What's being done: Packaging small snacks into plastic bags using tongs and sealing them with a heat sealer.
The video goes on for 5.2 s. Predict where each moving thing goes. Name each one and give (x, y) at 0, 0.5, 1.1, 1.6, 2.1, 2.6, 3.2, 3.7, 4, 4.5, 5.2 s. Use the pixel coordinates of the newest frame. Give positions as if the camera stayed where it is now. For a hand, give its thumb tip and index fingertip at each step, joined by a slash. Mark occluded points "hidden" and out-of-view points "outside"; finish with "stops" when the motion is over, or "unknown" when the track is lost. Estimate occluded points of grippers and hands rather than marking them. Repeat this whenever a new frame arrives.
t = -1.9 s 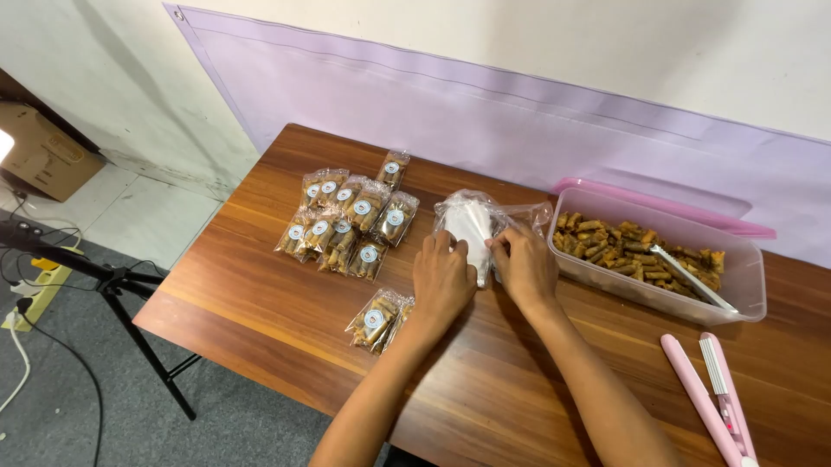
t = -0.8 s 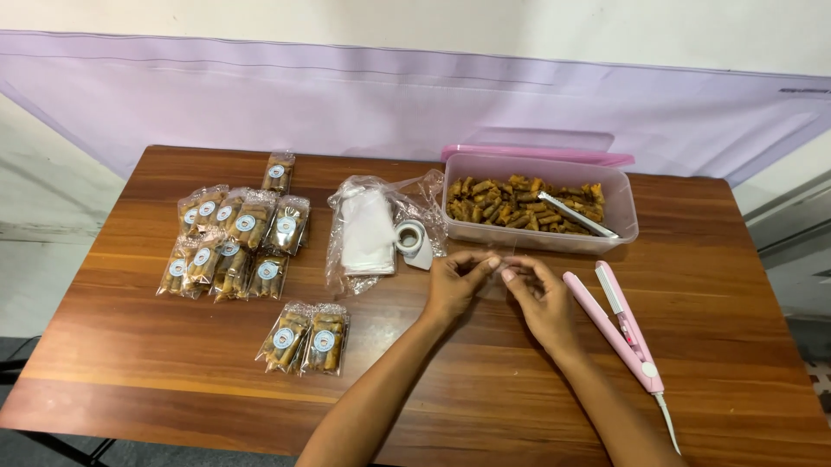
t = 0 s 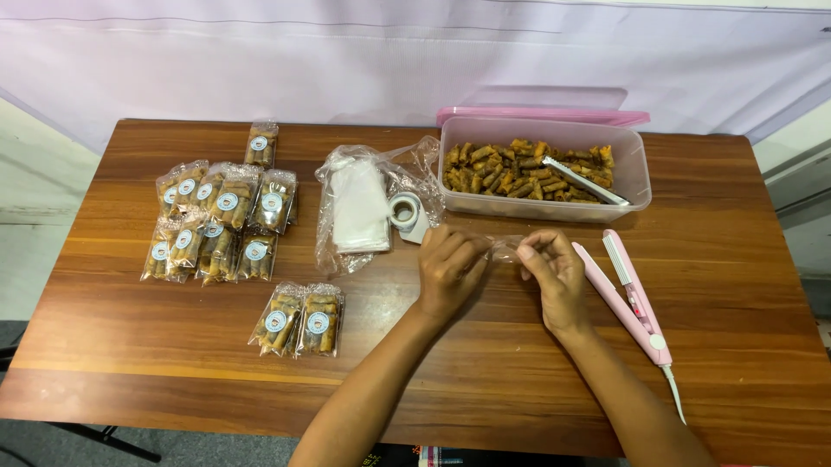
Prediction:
small clear plastic bag: (504, 248) (510, 261) (512, 255) (514, 262) (522, 264) (528, 268) (534, 271) (520, 254) (518, 242) (497, 221) (516, 215)
left hand: (486, 243)/(490, 250) (498, 252)/(494, 260) (499, 249)/(498, 233) (507, 252)/(509, 245) (513, 268)/(513, 259) (518, 270)/(518, 266) (518, 268)/(519, 274) (508, 256)/(505, 253) (502, 248)/(501, 244) (485, 225)/(486, 221) (505, 219)/(504, 218)
right hand: (523, 246)/(524, 241) (507, 262)/(508, 250) (512, 259)/(517, 243) (509, 262)/(510, 246) (512, 264)/(515, 253) (518, 265)/(516, 259) (520, 269)/(519, 258) (537, 253)/(533, 237) (544, 240)/(548, 222) (586, 208)/(585, 193) (604, 192)/(608, 199)

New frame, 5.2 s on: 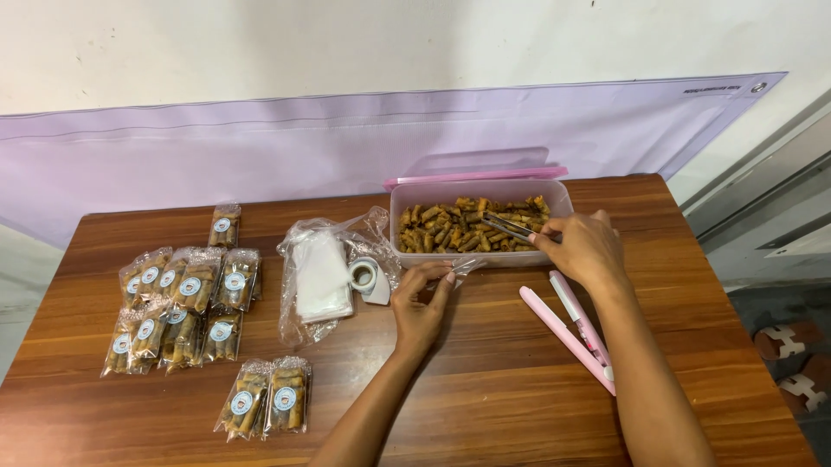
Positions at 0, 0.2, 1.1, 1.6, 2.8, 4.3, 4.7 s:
metal tongs: (522, 232) (523, 226) (541, 231) (552, 229) (552, 245) (482, 274) (493, 268)
small fried snack roll: hidden hidden hidden hidden (488, 250) (430, 284) (435, 279)
left hand: (452, 273)/(450, 272) (448, 274)/(446, 274) (451, 278)/(449, 277) (450, 278)/(449, 277) (444, 280)/(442, 272) (421, 266)/(430, 250) (437, 278)/(424, 245)
right hand: (537, 239)/(543, 244) (535, 231)/(538, 225) (548, 237)/(559, 218) (570, 225)/(577, 216) (573, 238)/(579, 230) (496, 273)/(499, 260) (508, 268)/(513, 253)

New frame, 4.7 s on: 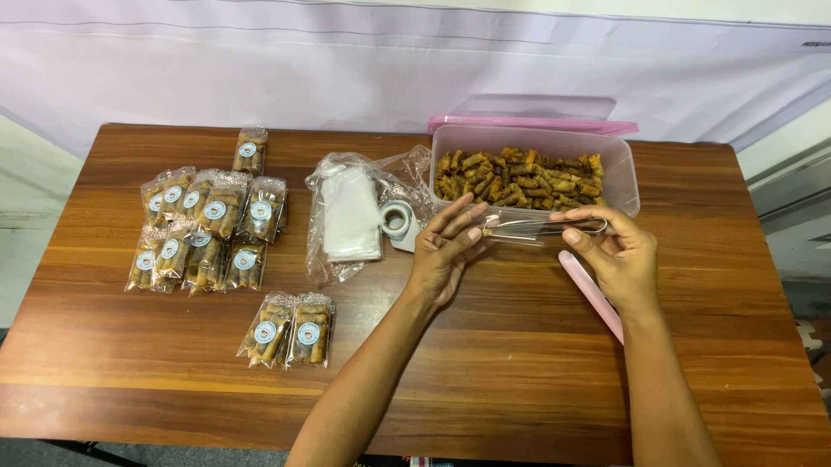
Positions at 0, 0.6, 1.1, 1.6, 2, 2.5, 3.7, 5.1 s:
small clear plastic bag: (508, 228) (510, 226) (496, 225) (493, 218) (493, 217) (468, 208) (458, 201) (479, 215)
metal tongs: (544, 228) (556, 224) (569, 223) (577, 216) (580, 214) (577, 186) (554, 164) (601, 217)
small fried snack roll: (478, 233) (478, 232) (473, 230) (467, 229) (468, 232) (438, 226) (430, 223) (453, 229)
left hand: (480, 233)/(468, 196) (478, 229)/(474, 211) (465, 225)/(458, 212) (473, 225)/(467, 217) (486, 242)/(473, 215) (457, 216)/(443, 206) (448, 214)/(437, 208) (475, 228)/(465, 215)
right hand: (564, 231)/(570, 214) (577, 225)/(582, 209) (602, 221)/(606, 203) (618, 210)/(619, 193) (613, 212)/(615, 202) (604, 181)/(610, 176) (570, 159)/(576, 156) (630, 221)/(637, 217)

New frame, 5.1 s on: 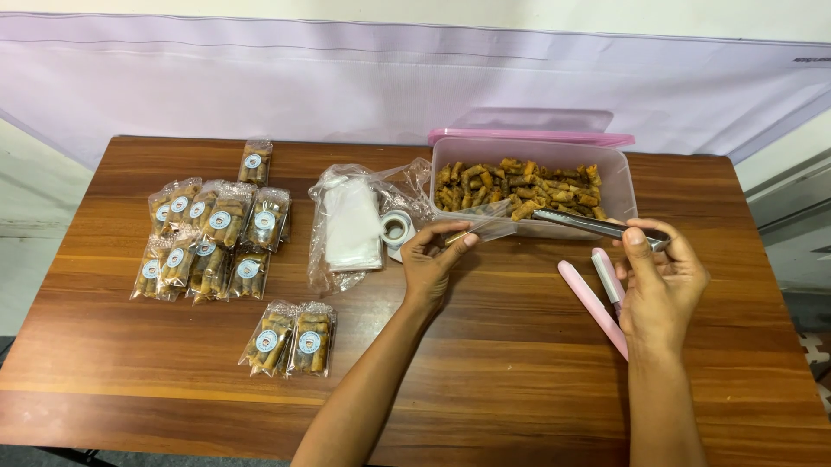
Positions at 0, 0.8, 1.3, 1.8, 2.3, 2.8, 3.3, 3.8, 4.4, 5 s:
small clear plastic bag: (479, 224) (482, 230) (479, 237) (487, 245) (486, 243) (488, 240) (474, 237) (442, 223) (446, 228) (449, 226)
metal tongs: (599, 227) (551, 237) (547, 242) (541, 242) (541, 243) (546, 241) (553, 240) (550, 192) (536, 181) (567, 182)
small fried snack roll: (523, 210) (481, 223) (468, 230) (466, 239) (465, 242) (466, 240) (446, 235) hidden hidden hidden
left hand: (475, 238)/(465, 225) (483, 242)/(463, 209) (475, 234)/(466, 219) (489, 243)/(476, 215) (487, 245)/(468, 205) (487, 245)/(471, 218) (467, 229)/(454, 214) (433, 217)/(410, 203) (436, 218)/(414, 204) (438, 219)/(418, 204)
right hand: (627, 231)/(634, 227) (577, 240)/(583, 233) (577, 245)/(579, 233) (573, 248)/(575, 238) (572, 246)/(576, 234) (576, 244)/(580, 232) (586, 244)/(589, 232) (570, 184)/(579, 175) (552, 174)/(560, 164) (584, 175)/(595, 168)

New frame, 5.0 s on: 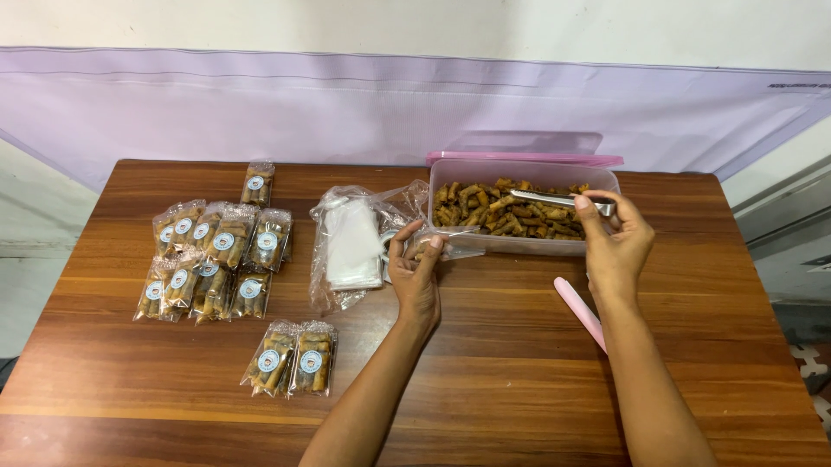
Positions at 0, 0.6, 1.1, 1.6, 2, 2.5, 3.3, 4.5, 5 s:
small clear plastic bag: (448, 244) (456, 240) (458, 241) (457, 245) (466, 252) (473, 256) (484, 258) (466, 246) (451, 251)
metal tongs: (561, 201) (575, 231) (549, 241) (533, 257) (547, 266) (550, 267) (530, 258) (559, 251) (555, 254)
small fried snack roll: (501, 202) (505, 228) (483, 233) (460, 248) (469, 254) (477, 257) (467, 250) (448, 242) hidden
left hand: (437, 237)/(417, 223) (447, 244)/(422, 223) (448, 243)/(421, 224) (445, 241)/(422, 223) (455, 248)/(421, 221) (467, 257)/(435, 221) (456, 248)/(453, 223) (449, 246)/(438, 226) (432, 250)/(419, 231)
right hand: (576, 195)/(587, 188) (600, 232)/(609, 231) (571, 248)/(581, 241) (554, 265)/(563, 250) (558, 277)/(568, 253) (560, 278)/(569, 260) (546, 260)/(555, 251) (585, 259)/(590, 249) (581, 254)/(583, 242)

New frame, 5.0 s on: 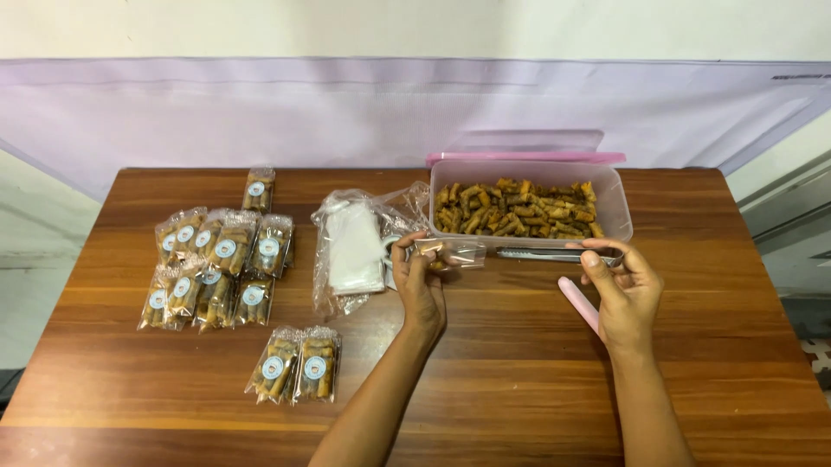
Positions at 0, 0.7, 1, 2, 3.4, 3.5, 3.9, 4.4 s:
small clear plastic bag: (452, 254) (452, 256) (452, 255) (455, 252) (485, 257) (483, 257) (479, 269) (478, 268)
metal tongs: (557, 256) (544, 226) (548, 215) (543, 204) (551, 262) (548, 262) (528, 272) (534, 273)
small fried snack roll: hidden hidden hidden (498, 191) (479, 253) (475, 252) (457, 262) (454, 265)
left hand: (433, 254)/(420, 235) (436, 257)/(422, 237) (434, 256)/(421, 235) (441, 250)/(430, 240) (471, 256)/(465, 234) (466, 255)/(463, 234) (482, 261)/(466, 246) (485, 263)/(466, 247)
right hand: (583, 255)/(585, 243) (523, 234)/(524, 224) (548, 220)/(557, 216) (548, 211)/(558, 203) (572, 263)/(578, 255) (572, 260)/(577, 250) (549, 270)/(555, 256) (555, 271)/(558, 257)

